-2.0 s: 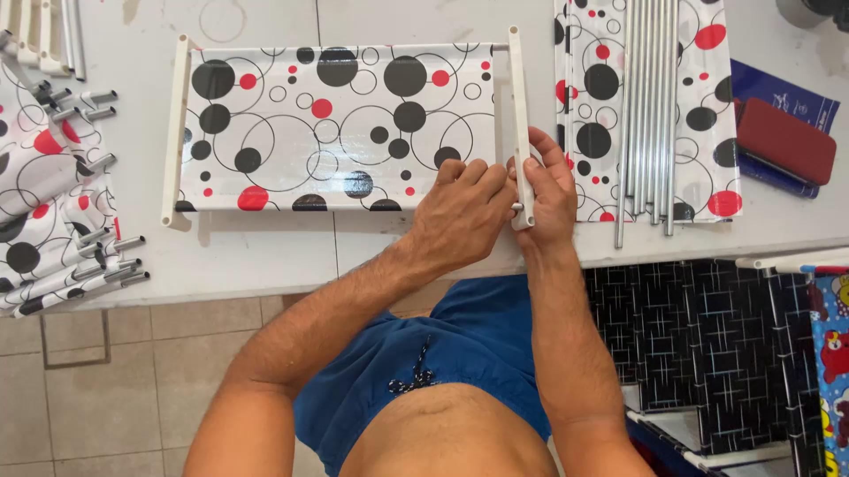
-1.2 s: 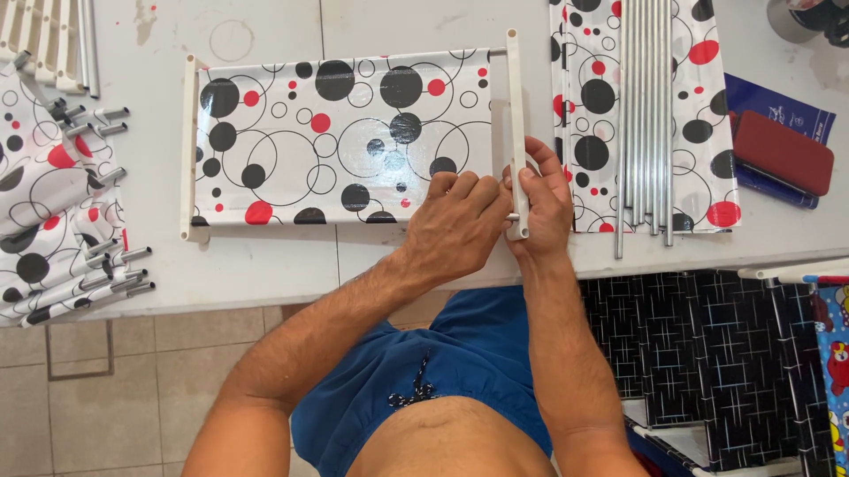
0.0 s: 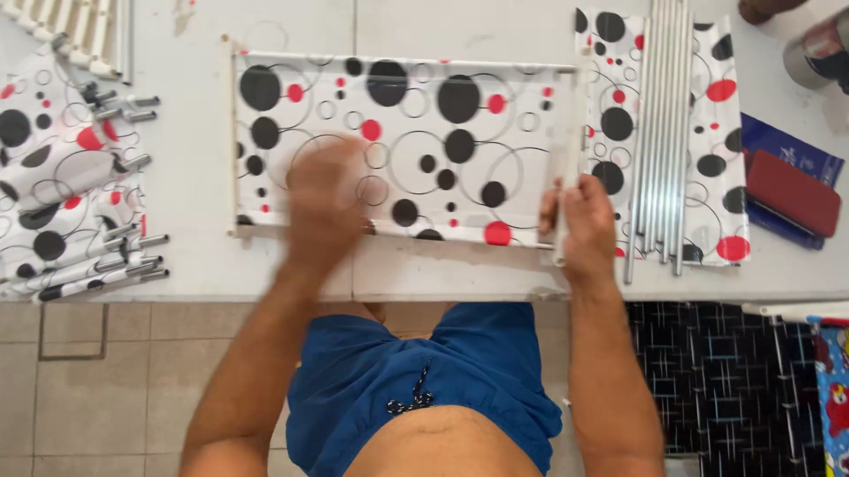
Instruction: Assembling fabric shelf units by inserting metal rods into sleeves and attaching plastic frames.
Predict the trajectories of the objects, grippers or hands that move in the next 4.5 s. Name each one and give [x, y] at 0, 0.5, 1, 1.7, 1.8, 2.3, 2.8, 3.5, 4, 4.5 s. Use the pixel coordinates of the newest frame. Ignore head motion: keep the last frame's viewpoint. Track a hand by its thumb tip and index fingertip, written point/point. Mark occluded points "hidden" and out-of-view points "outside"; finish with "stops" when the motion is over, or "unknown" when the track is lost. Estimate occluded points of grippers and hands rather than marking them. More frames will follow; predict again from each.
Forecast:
polka-dot fabric shelf unit: [398, 150] [383, 169] [396, 161] [384, 129] [389, 131] [330, 89] outside outside stops
white plastic side frame: [573, 159] [619, 138] [646, 136] [665, 130] [662, 129] [512, 87] outside stops
bunch of long metal rods: [662, 139] [662, 139] [662, 139] [662, 139] [662, 139] [662, 139] [662, 139] [662, 139] [673, 125] [692, 135]
left hand: [373, 183]/[354, 148] [185, 220]/[236, 209] [191, 196]/[236, 214] [116, 144]/[170, 169] [145, 161]/[193, 182] [210, 163]/[224, 183] outside [334, 192]/[299, 143] [609, 267]/[630, 223] [614, 266]/[624, 227]
right hand: [569, 191]/[557, 179] [622, 179]/[587, 195] [631, 190]/[593, 214] [635, 202]/[590, 212] [638, 199]/[594, 211] [561, 211]/[600, 179] [496, 251]/[513, 232] [516, 252]/[535, 229] [632, 192]/[685, 168] [662, 192]/[699, 176]

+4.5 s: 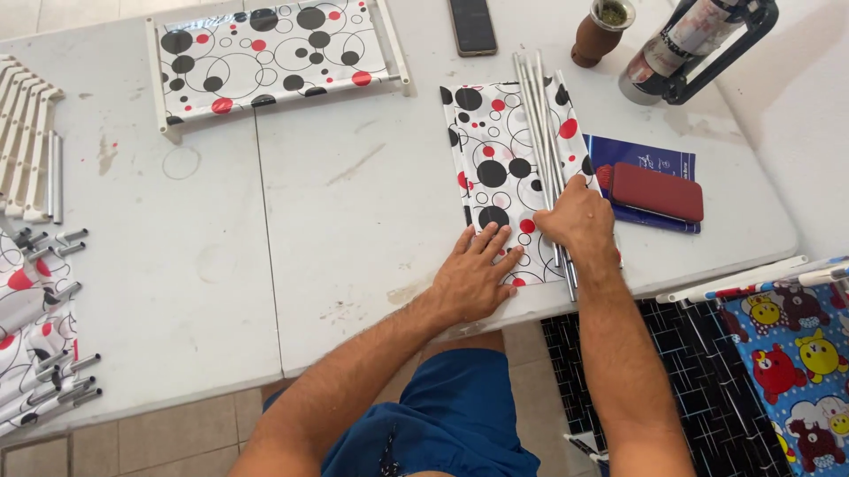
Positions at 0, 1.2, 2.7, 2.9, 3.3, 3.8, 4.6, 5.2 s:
polka-dot fabric sheet: [515, 179] [307, 235] [292, 242] [293, 241] [291, 242] [304, 268] [293, 245] [291, 237]
polka-dot fabric sheet: hidden [347, 280] [238, 319] stops
polka-dot fabric sheets: hidden [424, 268] [448, 230] stops
bunch of long metal rods: [547, 166] [552, 172] [523, 174] stops
long metal rod: hidden hidden [543, 289] [538, 291] [532, 281] [445, 234] [335, 185] [323, 178]
left hand: [517, 290]/[520, 252] [299, 207]/[317, 191] [401, 219]/[409, 227] [399, 220]/[410, 225] [402, 221]/[407, 228] [428, 232]/[428, 231] [412, 205]/[417, 192] [392, 328]/[396, 307]
right hand: [544, 216]/[572, 196] [569, 195]/[585, 210] [605, 330]/[602, 318] [595, 329]/[595, 318] [582, 312]/[581, 303] [506, 256]/[506, 238] [468, 231]/[464, 214] [571, 210]/[579, 221]

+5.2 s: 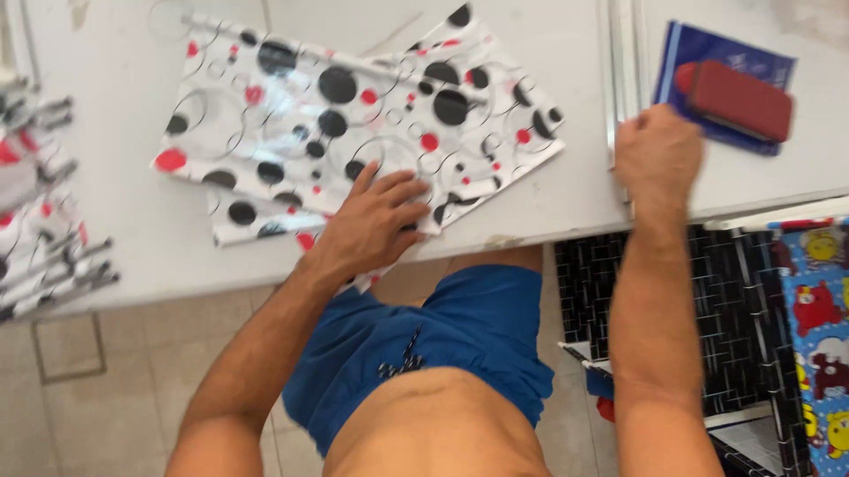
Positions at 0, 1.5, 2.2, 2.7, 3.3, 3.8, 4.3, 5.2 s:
polka-dot fabric sheet: [312, 126] [327, 152] [325, 133] [323, 111] [337, 115] [337, 115] [337, 115] [336, 124]
long metal rod: [325, 56] [325, 56] [325, 56] [325, 56] [325, 56] [325, 56] [325, 56] [338, 43]
long metal rod: [629, 99] [566, 326] [389, 208] [328, 182] [335, 195] stops
white plastic side frame: hidden hidden hidden hidden hidden outside outside [518, 159]
left hand: [421, 238]/[426, 216] [425, 237]/[426, 225] [430, 199]/[425, 200] [434, 186]/[434, 190] [161, 33]/[175, 24] [1, 65]/outside outside [415, 53]/[432, 62]
right hand: [635, 118]/[640, 131] [608, 332]/[609, 324] [494, 226]/[489, 197] [491, 202]/[489, 186] [487, 197]/[514, 183] [500, 196]/[515, 190] [521, 185]/[526, 177] [513, 97]/[516, 62]

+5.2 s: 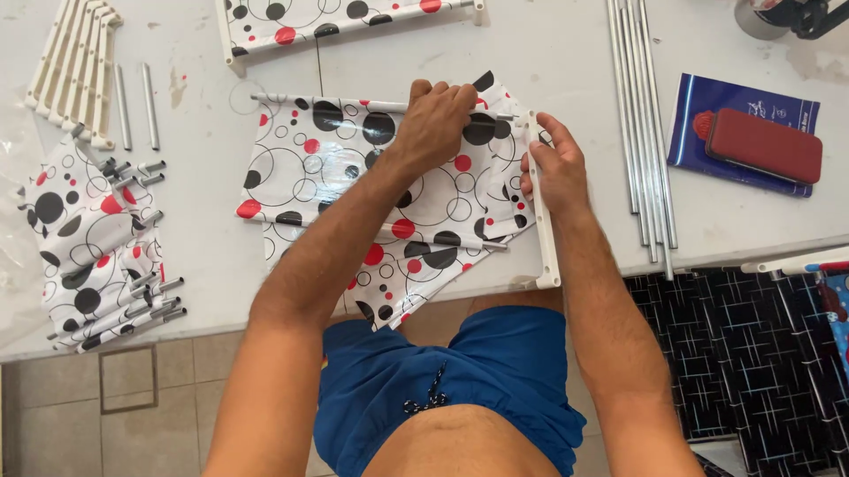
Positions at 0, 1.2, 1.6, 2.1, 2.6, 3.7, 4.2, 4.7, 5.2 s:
polka-dot fabric sheet: [378, 172] [377, 188] [369, 182] [368, 175] [369, 169] [449, 76] [463, 85] [442, 149] [427, 164]
long metal rod: [382, 106] [370, 121] [367, 120] [363, 119] [365, 105] [536, 56] [566, 56] [466, 224] [452, 228]
long metal rod: [378, 231] [378, 231] [369, 239] [378, 233] [381, 231] [347, 105] [344, 102] [424, 83] [415, 104]
white plastic side frame: [543, 199] [523, 184] [506, 177] [518, 168] [525, 159] [437, 145] [418, 157] [287, 207] [276, 191]
left hand: [447, 111]/[462, 118] [465, 116]/[470, 124] [493, 245]/[493, 231] [504, 239]/[497, 228] [502, 232]/[502, 232] [354, 142]/[355, 136] [345, 148]/[349, 140] [295, 100]/[312, 114] [121, 123]/[101, 116]
right hand: [536, 145]/[538, 114] [517, 134]/[522, 97] [502, 216]/[519, 175] [522, 199]/[524, 169] [529, 196]/[538, 164] [534, 115]/[592, 56] [504, 104]/[518, 105] [411, 255]/[407, 237] [505, 305]/[494, 284]

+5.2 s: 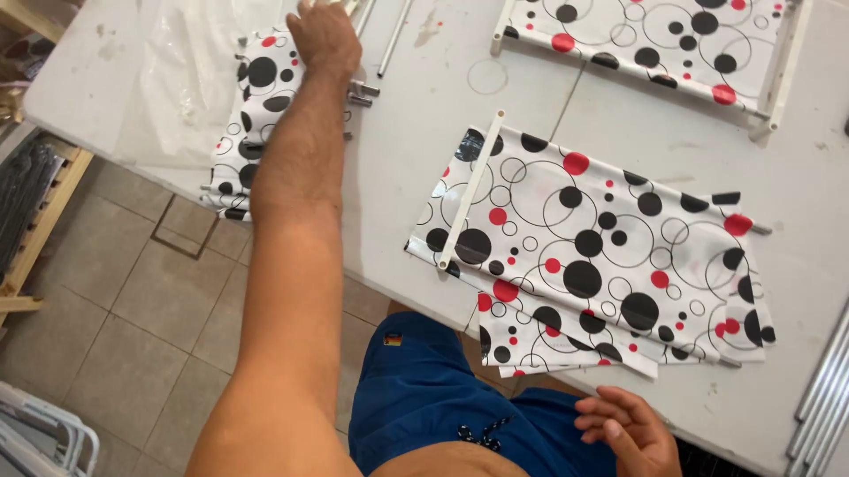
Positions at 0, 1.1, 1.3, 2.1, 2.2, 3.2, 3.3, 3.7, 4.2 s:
polka-dot fabric sheet: [604, 238] [578, 233] [569, 234] [589, 259] [586, 255] [570, 221] [573, 223] [581, 227] [605, 210]
long metal rod: [590, 311] [559, 303] [548, 301] [553, 329] [554, 326] [525, 285] [528, 286] [536, 288] [549, 265]
long metal rod: [634, 179] [619, 178] [613, 179] [668, 206] [664, 203] [654, 182] [660, 185] [666, 188] [704, 179]
white plastic side frame: [471, 189] [471, 189] [471, 189] [462, 188] [460, 183] [462, 165] [466, 168] [465, 179] [498, 154]
white plastic side frame: [325, 11] [724, 330] [719, 327] [716, 329] [716, 330] [704, 292] [708, 294] [715, 286] [733, 287]
left hand: [344, 32]/[332, 16] [712, 214]/[718, 203] [694, 212]/[697, 207] [763, 254]/[737, 254] [759, 251]/[736, 254] [666, 366]/[678, 352] [673, 374]/[691, 358] [705, 379]/[702, 362] [703, 366]/[704, 361]
right hand: [608, 423]/[602, 391] [825, 327]/[819, 296] [801, 322]/[831, 297] [817, 313]/[846, 273] [815, 312]/[848, 274] [728, 359]/[736, 325] [736, 347]/[733, 319] [750, 345]/[738, 314] [753, 344]/[749, 318]

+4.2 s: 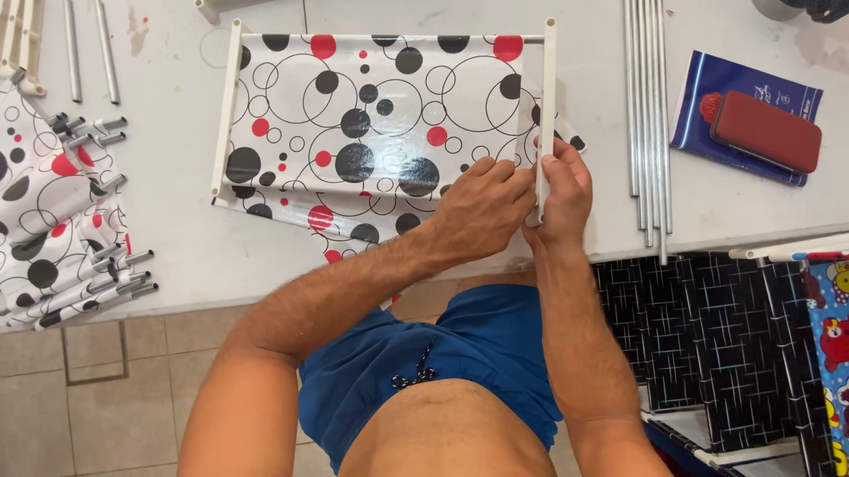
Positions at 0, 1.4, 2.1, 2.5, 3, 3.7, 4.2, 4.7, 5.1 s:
polka-dot fabric sheet: [385, 113] [415, 125] outside outside stops
polka-dot fabric sheet: [332, 212] [332, 212] [332, 212] [332, 212] [338, 184] [347, 183] [339, 149] [346, 156] [353, 148]
polka-dot fabric sheets: [365, 245] [365, 245] [365, 245] [365, 245] [429, 238] [419, 246] [402, 233] stops
long metal rod: [378, 189] [418, 222] outside [314, 5] stops
long metal rod: [391, 38] [366, 22] hidden hidden outside outside hidden hidden hidden
white plastic side frame: [227, 113] [174, 109] outside outside stops
white plastic side frame: [547, 122] [642, 94] outside outside stops
left hand: [521, 202]/[523, 198] [206, 168]/[233, 180] outside [259, 162]/[230, 127] [300, 231]/[279, 209] [333, 274]/[307, 224] [305, 253]/[301, 220] [298, 247]/[299, 222] [324, 269]/[303, 218]
right hand: [544, 161]/[536, 141] [595, 156]/[578, 179] [534, 186]/[552, 167] [525, 196]/[540, 182] [493, 206]/[517, 178] [507, 195]/[540, 163] [526, 195]/[546, 175] [503, 213]/[515, 191] [503, 204]/[518, 181]

